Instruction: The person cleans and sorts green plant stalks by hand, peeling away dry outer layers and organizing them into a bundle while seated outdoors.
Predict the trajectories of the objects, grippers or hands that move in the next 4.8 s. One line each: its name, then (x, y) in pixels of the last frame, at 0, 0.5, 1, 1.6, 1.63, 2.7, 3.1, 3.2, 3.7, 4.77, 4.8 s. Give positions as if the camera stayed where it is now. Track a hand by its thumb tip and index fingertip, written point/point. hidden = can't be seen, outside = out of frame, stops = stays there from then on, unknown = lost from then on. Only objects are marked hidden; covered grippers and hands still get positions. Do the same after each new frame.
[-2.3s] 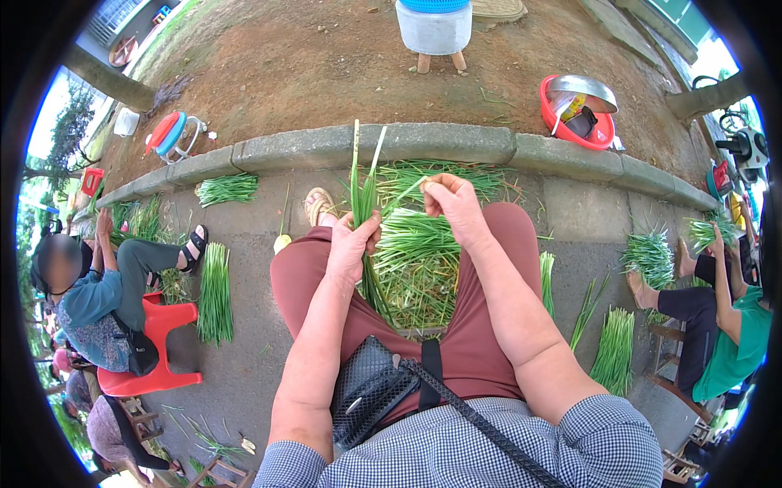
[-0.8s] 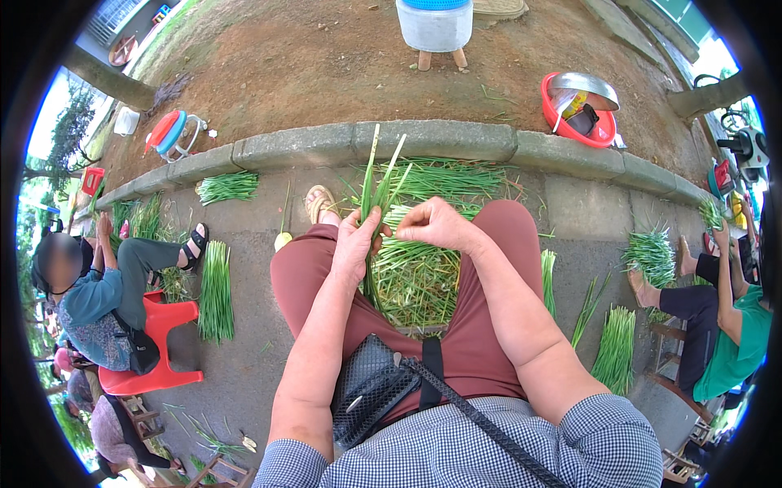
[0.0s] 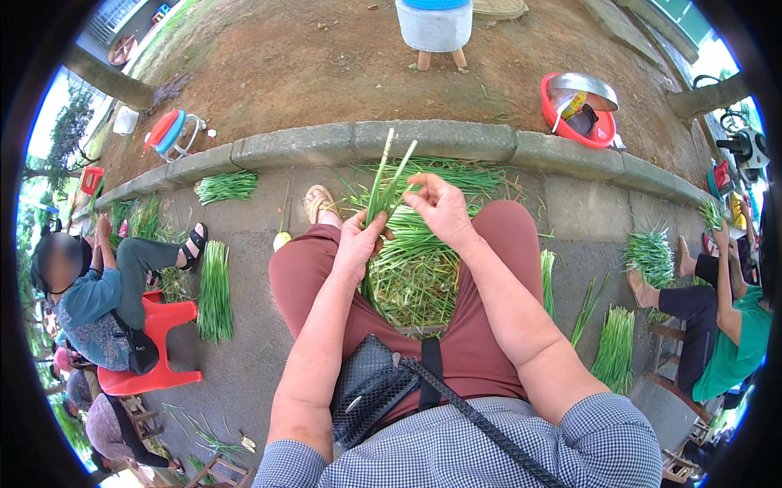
bunch of green stalks: (373, 213) (390, 215) (371, 215) (402, 211) (403, 211) (393, 211) (378, 212) stops
left hand: (385, 213)/(388, 215) (396, 220)/(400, 223) (383, 212)/(385, 216) (400, 234)/(378, 192) (403, 234)/(379, 192) (387, 215)/(397, 213) (378, 212)/(387, 211) (379, 211)/(389, 211) (392, 217)/(391, 210) (396, 224)/(396, 220) (396, 223)/(395, 219)
right hand: (406, 201)/(410, 192) (412, 195)/(411, 193) (410, 260)/(405, 246) (396, 213)/(393, 208) (398, 212)/(395, 208) (406, 220)/(394, 212) (408, 215)/(395, 201) (405, 216)/(394, 202) (406, 196)/(404, 178) (425, 186)/(428, 182) (425, 187)/(427, 183)

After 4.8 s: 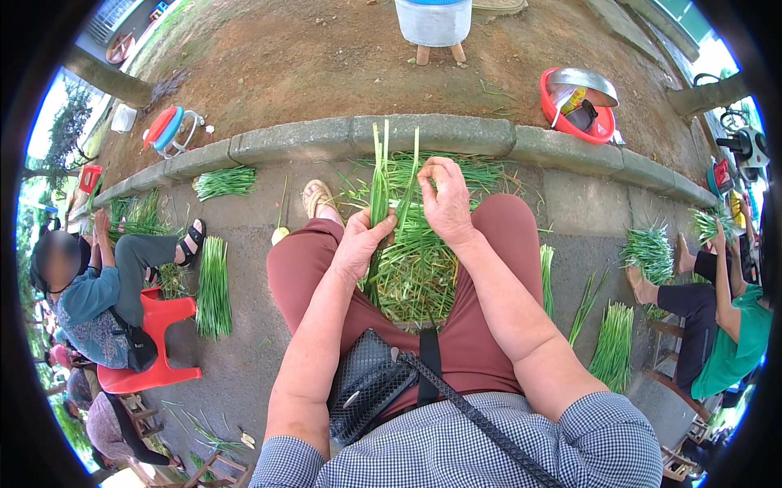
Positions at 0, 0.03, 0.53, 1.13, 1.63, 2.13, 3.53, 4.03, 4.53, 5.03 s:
bunch of green stalks: (379, 211) (378, 211) (356, 211) (378, 213) (372, 210) (360, 211) (367, 212) (352, 212) (365, 212) (376, 214)
left hand: (394, 217)/(394, 214) (393, 217)/(393, 213) (372, 205)/(367, 202) (392, 218)/(392, 215) (388, 214)/(388, 211) (378, 207)/(371, 204) (389, 214)/(385, 211) (368, 202)/(365, 202) (381, 209)/(382, 210) (398, 219)/(396, 216)
right hand: (423, 180)/(426, 175) (422, 180)/(425, 176) (407, 236)/(413, 233) (419, 184)/(421, 178) (416, 193)/(419, 190) (417, 229)/(409, 229) (413, 191)/(411, 189) (440, 168)/(437, 169) (396, 208)/(397, 198) (401, 201)/(400, 201)

